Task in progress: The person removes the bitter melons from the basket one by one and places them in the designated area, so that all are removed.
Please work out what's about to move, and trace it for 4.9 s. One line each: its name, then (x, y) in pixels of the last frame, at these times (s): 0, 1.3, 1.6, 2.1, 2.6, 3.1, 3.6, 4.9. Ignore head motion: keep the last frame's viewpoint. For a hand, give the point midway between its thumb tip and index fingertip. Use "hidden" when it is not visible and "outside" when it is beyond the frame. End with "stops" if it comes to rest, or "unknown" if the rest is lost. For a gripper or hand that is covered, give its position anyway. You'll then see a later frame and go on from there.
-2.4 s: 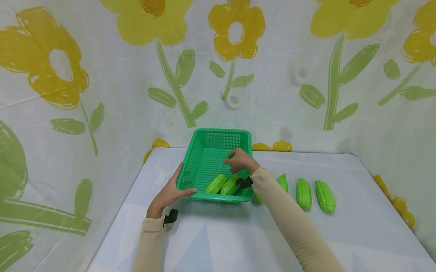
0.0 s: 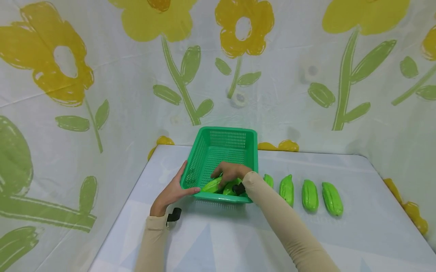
green bitter melon: (212, 186) (217, 171) (220, 168) (223, 165) (226, 162) (242, 160) (276, 164) (318, 193)
right hand: (212, 184) (216, 169) (218, 166) (223, 162) (226, 159) (244, 156) (278, 161) (325, 190)

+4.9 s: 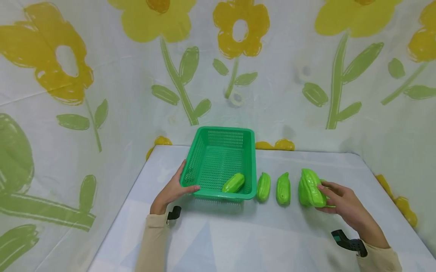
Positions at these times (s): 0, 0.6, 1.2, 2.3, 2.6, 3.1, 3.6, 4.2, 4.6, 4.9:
green bitter melon: (313, 188) (327, 197) (336, 208) (332, 221) (333, 224) (329, 226) (322, 227) stops
right hand: (320, 185) (334, 195) (344, 206) (337, 220) (339, 223) (334, 226) (327, 225) (326, 226) (329, 225) (339, 220)

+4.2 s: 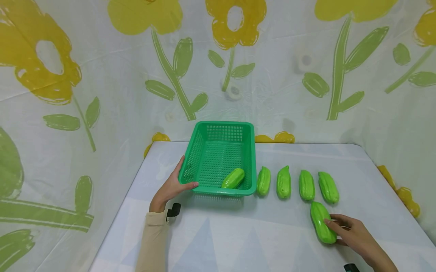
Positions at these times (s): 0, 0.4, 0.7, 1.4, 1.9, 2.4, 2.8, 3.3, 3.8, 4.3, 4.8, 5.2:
green bitter melon: (233, 179) (233, 179) (233, 179) (233, 179) (233, 179) (233, 179) (233, 179) (233, 179) (230, 181) (226, 180) (226, 174) (224, 173)
right hand: (327, 219) (331, 218) (340, 213) (328, 192) (291, 171) (254, 163) (235, 163) (231, 165) (229, 172) (226, 179) (224, 173) (224, 169)

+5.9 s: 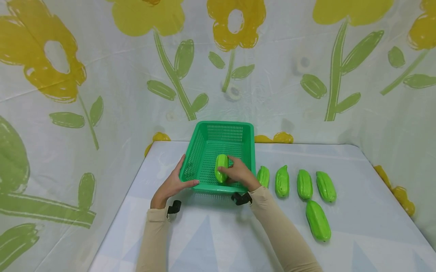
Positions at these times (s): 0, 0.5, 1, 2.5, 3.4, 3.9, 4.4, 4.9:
green bitter melon: (221, 168) (225, 163) (243, 164) (295, 184) (302, 197) (301, 206) (298, 213) (295, 215)
right hand: (221, 162) (227, 156) (245, 157) (299, 176) (306, 190) (303, 198) (300, 205) (297, 207)

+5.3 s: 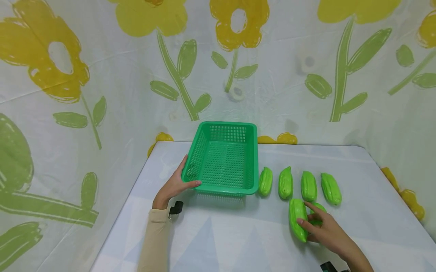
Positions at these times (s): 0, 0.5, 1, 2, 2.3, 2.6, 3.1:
right hand: (300, 212) (298, 213) (296, 214) (295, 214) (296, 213) (297, 212) (304, 198)

